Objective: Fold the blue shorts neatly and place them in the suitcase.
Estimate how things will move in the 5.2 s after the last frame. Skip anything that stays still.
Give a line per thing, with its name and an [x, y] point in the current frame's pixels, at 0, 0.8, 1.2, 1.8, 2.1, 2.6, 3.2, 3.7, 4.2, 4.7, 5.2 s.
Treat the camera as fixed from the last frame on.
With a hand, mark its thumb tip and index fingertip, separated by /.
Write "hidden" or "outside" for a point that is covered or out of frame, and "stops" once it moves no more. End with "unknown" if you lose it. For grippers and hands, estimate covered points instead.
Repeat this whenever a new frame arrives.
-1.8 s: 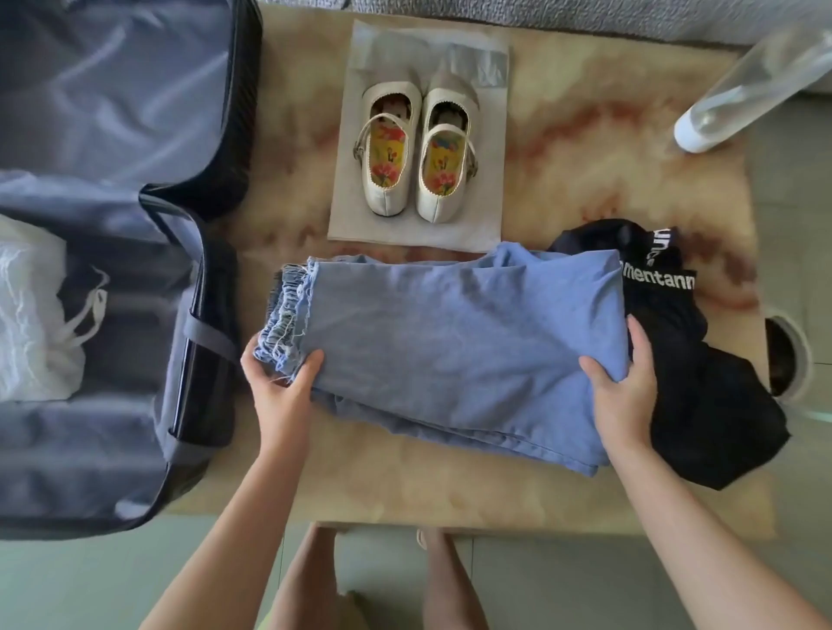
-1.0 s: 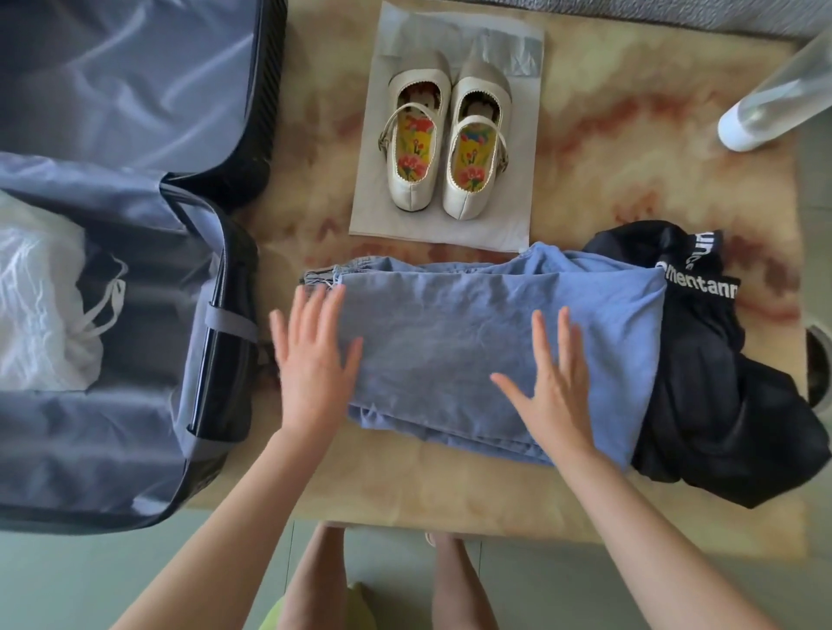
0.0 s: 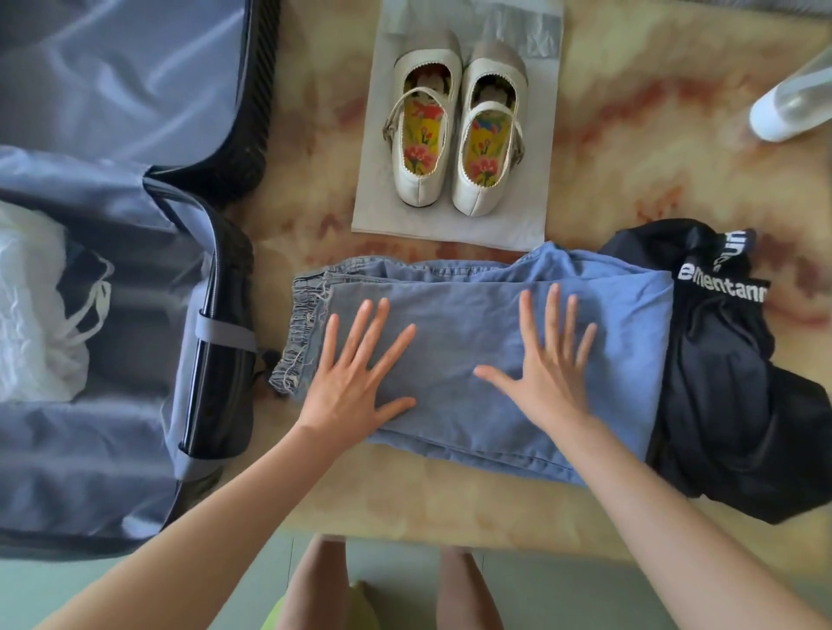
blue denim shorts: [481, 360] [485, 366] [481, 367] [488, 375] [519, 376] [560, 382] [557, 374] [554, 377] [511, 390] [454, 376] [444, 377]
left hand: [415, 397]/[406, 322] [345, 291]/[303, 237] [358, 292]/[333, 282] [378, 293]/[359, 303] [404, 299]/[404, 302] [620, 324]/[635, 254] [558, 407]/[569, 338] [534, 385]/[545, 325] [453, 351]/[416, 275] [452, 421]/[425, 350] [404, 406]/[324, 369]
right hand: [473, 367]/[528, 292] [343, 427]/[365, 362] [309, 418]/[357, 353] [248, 395]/[370, 358] [365, 401]/[444, 378] [646, 447]/[716, 443] [604, 400]/[643, 396] [621, 413]/[663, 406] [549, 440]/[605, 427] [481, 369]/[508, 317] [483, 356]/[508, 272]

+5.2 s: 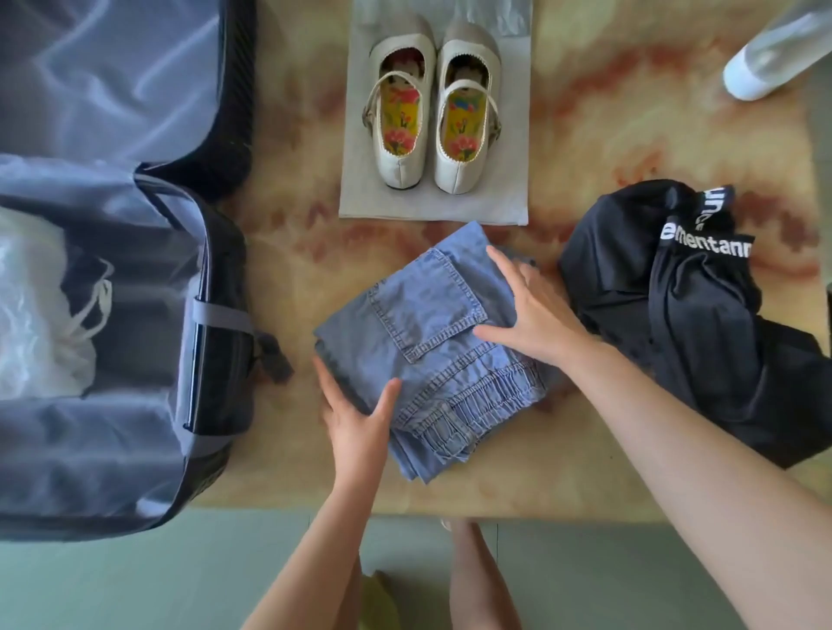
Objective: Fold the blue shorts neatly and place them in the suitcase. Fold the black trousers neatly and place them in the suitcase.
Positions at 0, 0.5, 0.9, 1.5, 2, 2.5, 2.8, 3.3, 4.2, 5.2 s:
blue denim shorts: [435, 348] [460, 369] [471, 386] [367, 365] [87, 309] [134, 305] [148, 305] [118, 309] stops
black trousers with lettered waistband: [702, 318] [702, 318] [702, 318] [702, 318] [702, 318] [702, 318] [702, 318] [702, 318] [702, 318] [647, 329]
left hand: [399, 379]/[320, 349] [404, 372]/[340, 345] [428, 403]/[410, 344] [287, 371]/[272, 292] outside [52, 315]/[36, 243] [97, 320]/[91, 274] [101, 320]/[95, 273] [215, 244]/[210, 192] [536, 282]/[535, 285]
right hand: [473, 327]/[492, 243] [505, 357]/[544, 284] [518, 383]/[533, 309] [428, 383]/[436, 307] [123, 309]/[111, 230] [155, 353]/[155, 271] [96, 385]/[156, 272] [89, 393]/[146, 268] [256, 324]/[327, 234] [610, 377]/[591, 334]

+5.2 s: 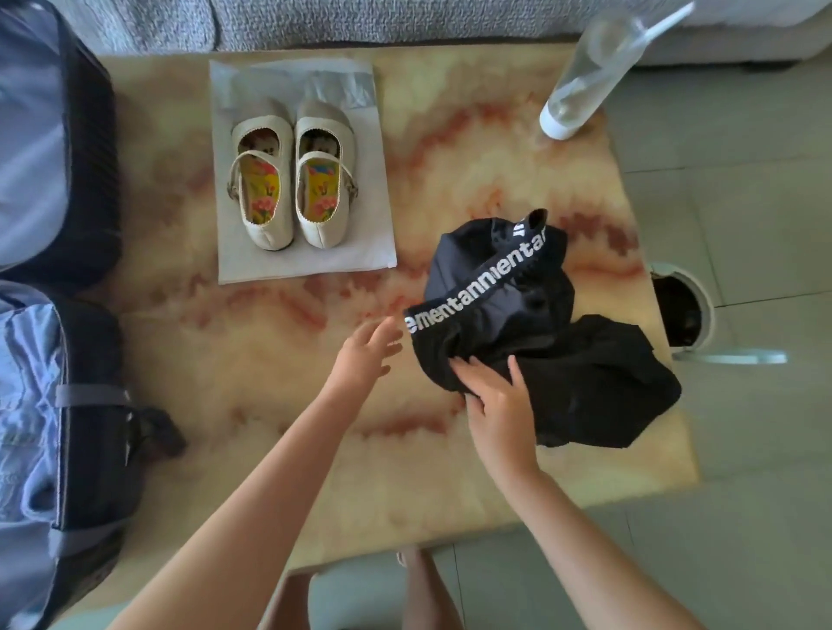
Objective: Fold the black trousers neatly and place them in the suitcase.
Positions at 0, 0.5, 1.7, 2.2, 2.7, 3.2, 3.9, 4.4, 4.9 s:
black trousers with lettered waistband: [533, 338] [511, 348] [433, 377] [429, 380] [398, 381] [258, 377] [207, 401] [211, 393] [214, 390]
left hand: [393, 320]/[398, 321] [371, 391]/[383, 373] [214, 411]/[211, 413] [221, 427]/[216, 423] [189, 427]/[171, 422] outside outside outside [8, 453]/[8, 414]
right hand: [476, 393]/[451, 358] [452, 410]/[465, 362] [341, 441]/[320, 429] [228, 333]/[244, 296] [206, 297]/[197, 293] [2, 288]/outside outside [26, 379]/outside [117, 393]/[114, 345]

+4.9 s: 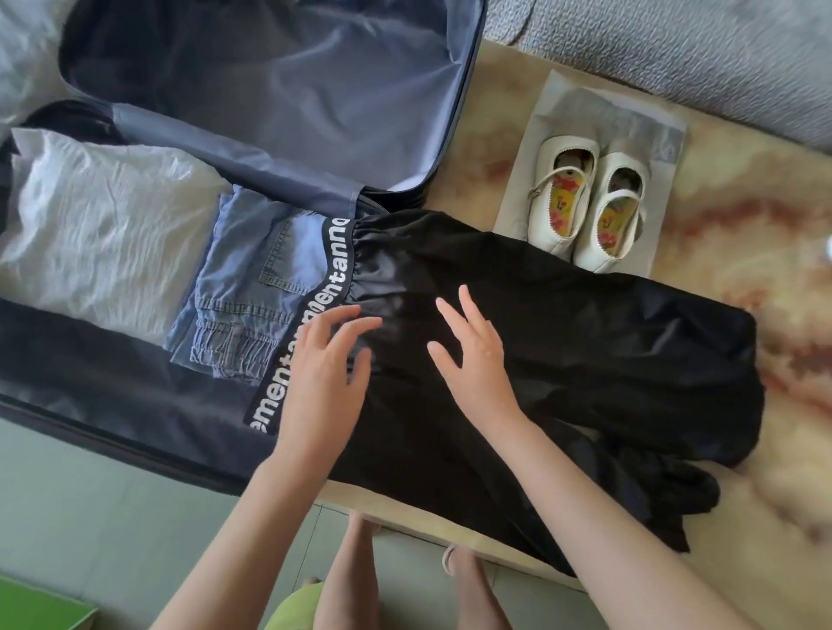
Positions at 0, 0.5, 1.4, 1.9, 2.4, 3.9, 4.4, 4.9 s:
black trousers with lettered waistband: [526, 370] [526, 370] [607, 423] [626, 444] [676, 463] [666, 446] [606, 414] [551, 401]
left hand: [361, 351]/[374, 319] [528, 426]/[541, 396] [675, 544]/[662, 474] [685, 537]/[702, 480] [696, 474]/[702, 471] [723, 468]/[747, 449] [750, 411]/[737, 398] [652, 380]/[658, 350]
right hand: [430, 335]/[439, 294] [588, 457]/[593, 427] [810, 554]/[806, 565] [781, 593]/[788, 561] outside outside [789, 458]/[782, 440] [720, 380]/[686, 374]

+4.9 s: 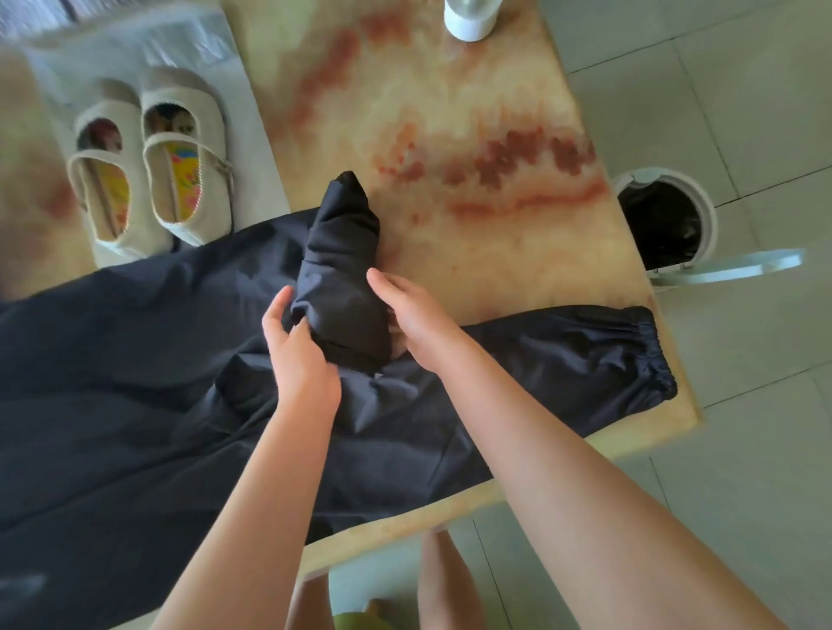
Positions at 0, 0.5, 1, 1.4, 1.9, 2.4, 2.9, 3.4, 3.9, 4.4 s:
black trousers with lettered waistband: [247, 403] [234, 414] [258, 404] [279, 389] [284, 390] [280, 376] [270, 383] [274, 382] [280, 389] [280, 389]
left hand: [307, 318]/[288, 285] [261, 288]/[292, 286] [399, 310]/[387, 280] [448, 300]/[433, 253] [474, 287]/[458, 239] [465, 270]/[431, 202] [452, 321]/[419, 223] [416, 269]/[406, 226] [423, 395]/[432, 355] [359, 545]/[350, 453]
right hand: [367, 271]/[363, 277] [326, 288]/[330, 256] [446, 251]/[421, 210] [538, 233]/[559, 209] [610, 224]/[619, 199] [531, 232]/[569, 168] [492, 271]/[536, 182] [584, 218]/[618, 190] [599, 286]/[656, 255] [443, 434]/[447, 384]

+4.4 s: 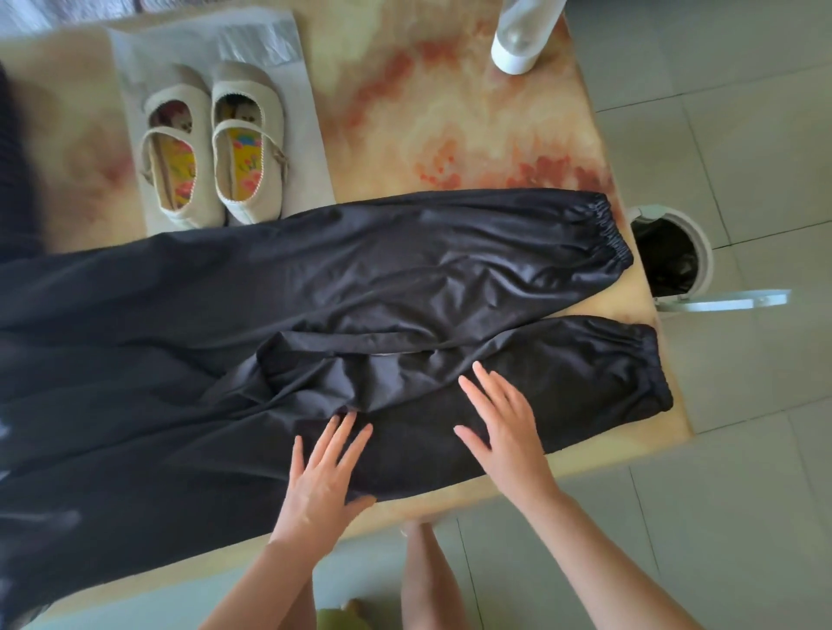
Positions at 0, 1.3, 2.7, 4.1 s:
black trousers with lettered waistband: [293, 377] [293, 377] [342, 369] [279, 338]
left hand: [367, 522]/[367, 433] [318, 417]/[268, 342] outside outside
right hand: [458, 421]/[465, 377] [398, 385]/[403, 327] [13, 604]/outside outside

